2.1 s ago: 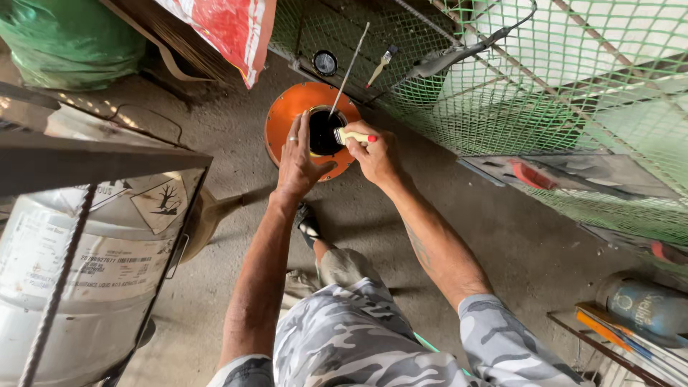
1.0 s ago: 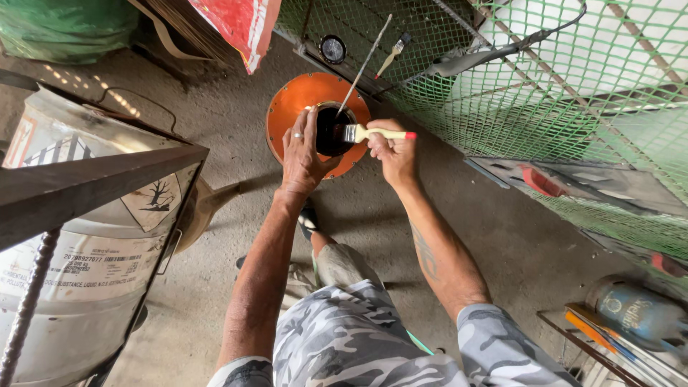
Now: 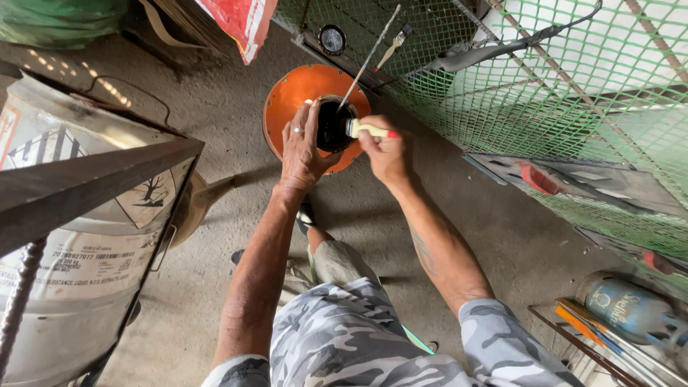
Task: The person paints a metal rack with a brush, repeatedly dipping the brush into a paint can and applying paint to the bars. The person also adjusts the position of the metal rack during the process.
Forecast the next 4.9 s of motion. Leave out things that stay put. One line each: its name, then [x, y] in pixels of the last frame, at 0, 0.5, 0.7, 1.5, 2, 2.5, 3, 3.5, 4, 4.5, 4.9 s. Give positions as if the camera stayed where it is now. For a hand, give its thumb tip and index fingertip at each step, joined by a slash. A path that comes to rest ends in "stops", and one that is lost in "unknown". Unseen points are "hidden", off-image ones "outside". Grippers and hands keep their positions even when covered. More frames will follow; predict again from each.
paintbrush with cream handle and red tip: [367, 129] [380, 136] [390, 139] [369, 172] [392, 147] [387, 147] [382, 141] [374, 160] [121, 195] [53, 350] hidden
left hand: [341, 154]/[316, 101] [339, 154]/[318, 102] [339, 154]/[318, 103] [337, 157]/[317, 106] [337, 159]/[317, 108] [337, 156]/[314, 102] [335, 156]/[313, 98] [312, 190]/[284, 148] [263, 265]/[248, 238] [257, 270]/[243, 242] [204, 309]/[156, 311]
right hand: [361, 129]/[360, 122] [381, 134]/[378, 127] [397, 140]/[394, 132] [376, 184]/[358, 172] [401, 147]/[395, 140] [397, 142]/[389, 134] [395, 139]/[386, 131] [384, 157]/[373, 145] [237, 238]/[180, 176] outside/[55, 300] unknown

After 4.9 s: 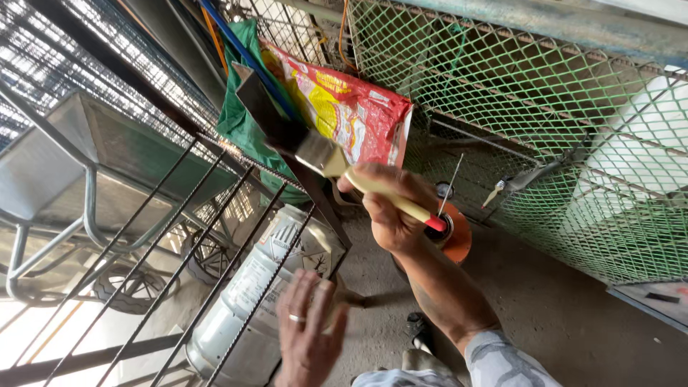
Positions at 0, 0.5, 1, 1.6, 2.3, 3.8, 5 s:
paintbrush with cream handle and red tip: [358, 180] [334, 203] [354, 243] [361, 239] [338, 197] [358, 203] [380, 230]
left hand: [344, 311]/[327, 288] [309, 280]/[270, 254] [310, 287]/[276, 263] [316, 290]/[296, 270] [317, 291]/[295, 271] [321, 302]/[303, 281] [345, 302]/[331, 277]
right hand: [370, 196]/[364, 170] [354, 223]/[345, 200] [359, 254]/[355, 238] [374, 250]/[368, 234] [341, 199]/[337, 184] [385, 230]/[379, 211] [396, 249]/[390, 232]

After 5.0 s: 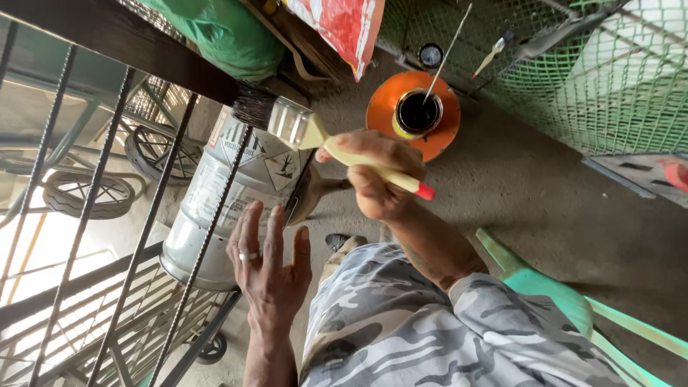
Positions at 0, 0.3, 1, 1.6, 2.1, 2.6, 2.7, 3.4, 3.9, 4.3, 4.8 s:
paintbrush with cream handle and red tip: [331, 145] [345, 138] [348, 149] [369, 160] [356, 153] [367, 146] [364, 146] [357, 146] [360, 150] [370, 155] [363, 167]
left hand: [303, 232]/[279, 211] [317, 233]/[292, 207] [324, 211]/[294, 181] [318, 198]/[280, 163] [309, 198]/[276, 163] [310, 197]/[277, 164] [308, 198]/[276, 164] [304, 200]/[270, 168] [304, 201]/[271, 169] [301, 205]/[271, 175] [301, 207]/[270, 178]
right hand: [356, 170]/[346, 146] [356, 146]/[347, 128] [364, 169]/[355, 148] [380, 165]/[371, 151] [360, 159]/[353, 147] [374, 152]/[366, 138] [368, 153]/[360, 139] [366, 155]/[357, 142] [362, 151]/[356, 140] [384, 173]/[374, 157] [384, 180]/[373, 162]

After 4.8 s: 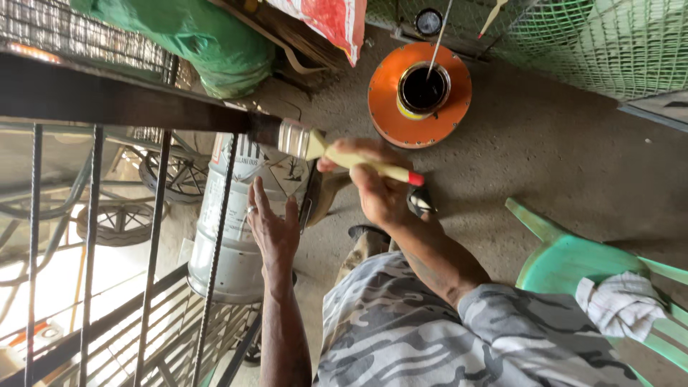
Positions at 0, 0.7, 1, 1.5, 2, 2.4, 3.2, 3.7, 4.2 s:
paintbrush with cream handle and red tip: [331, 153] [212, 109] [26, 73] [218, 103] [321, 123] [330, 131] [433, 75] [427, 75] [447, 84]
left hand: [291, 199]/[254, 176] [291, 202]/[255, 180] [291, 201]/[256, 181] [290, 189]/[248, 167] [303, 178]/[265, 151] [301, 177]/[266, 149] [385, 148]/[356, 107] [413, 114]/[372, 71] [414, 110]/[372, 71]
right hand: [357, 163]/[341, 145] [230, 122]/[201, 93] [98, 106]/[19, 43] [275, 122]/[236, 86] [337, 136]/[324, 118] [350, 142]/[338, 124] [430, 83]/[425, 74] [420, 80]/[419, 74] [452, 82]/[446, 76]

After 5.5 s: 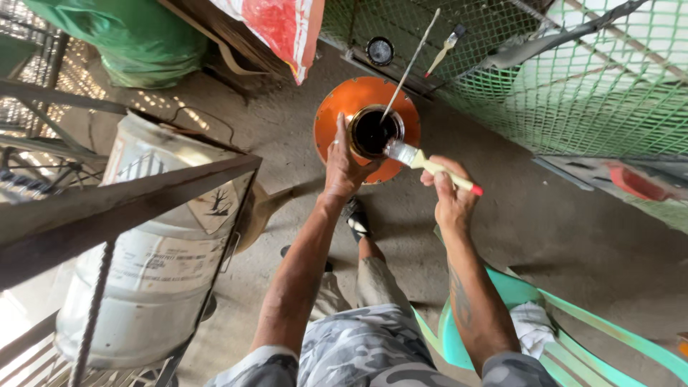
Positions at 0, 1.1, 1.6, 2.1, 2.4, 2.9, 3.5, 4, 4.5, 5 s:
paintbrush with cream handle and red tip: [427, 164] [312, 227] [281, 235] [135, 363] hidden hidden hidden hidden hidden outside
left hand: [383, 158]/[339, 109] [294, 302]/[263, 279] [271, 332]/[240, 312] [271, 336]/[240, 314] [271, 325]/[240, 302] [275, 314]/[249, 291] [273, 326]/[247, 302] [277, 308]/[252, 284] [277, 309]/[251, 288] [274, 325]/[248, 303]
right hand: [437, 168]/[433, 155] [345, 243]/[331, 222] [303, 246]/[289, 227] [193, 374]/[146, 343] unknown

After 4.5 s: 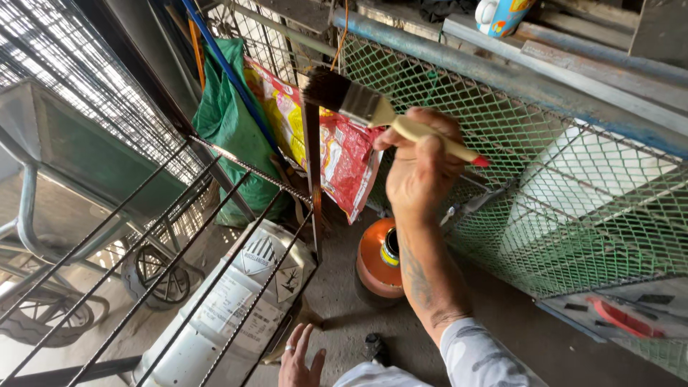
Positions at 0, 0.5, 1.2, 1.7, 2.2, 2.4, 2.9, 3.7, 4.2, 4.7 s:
paintbrush with cream handle and red tip: [400, 124] [372, 154] [363, 161] [366, 179] [368, 140] [360, 140] [388, 178] outside outside outside
left hand: [322, 353]/[309, 324] [322, 354]/[308, 327] [324, 351]/[308, 326] [324, 344]/[306, 320] [327, 339]/[309, 314] [327, 331]/[308, 306] outside outside outside outside
right hand: [431, 142]/[421, 122] [400, 166]/[392, 147] [382, 166]/[374, 157] [384, 187]/[379, 170] [398, 150]/[391, 136] [388, 156]/[384, 131] [401, 190]/[401, 168] outside outside outside

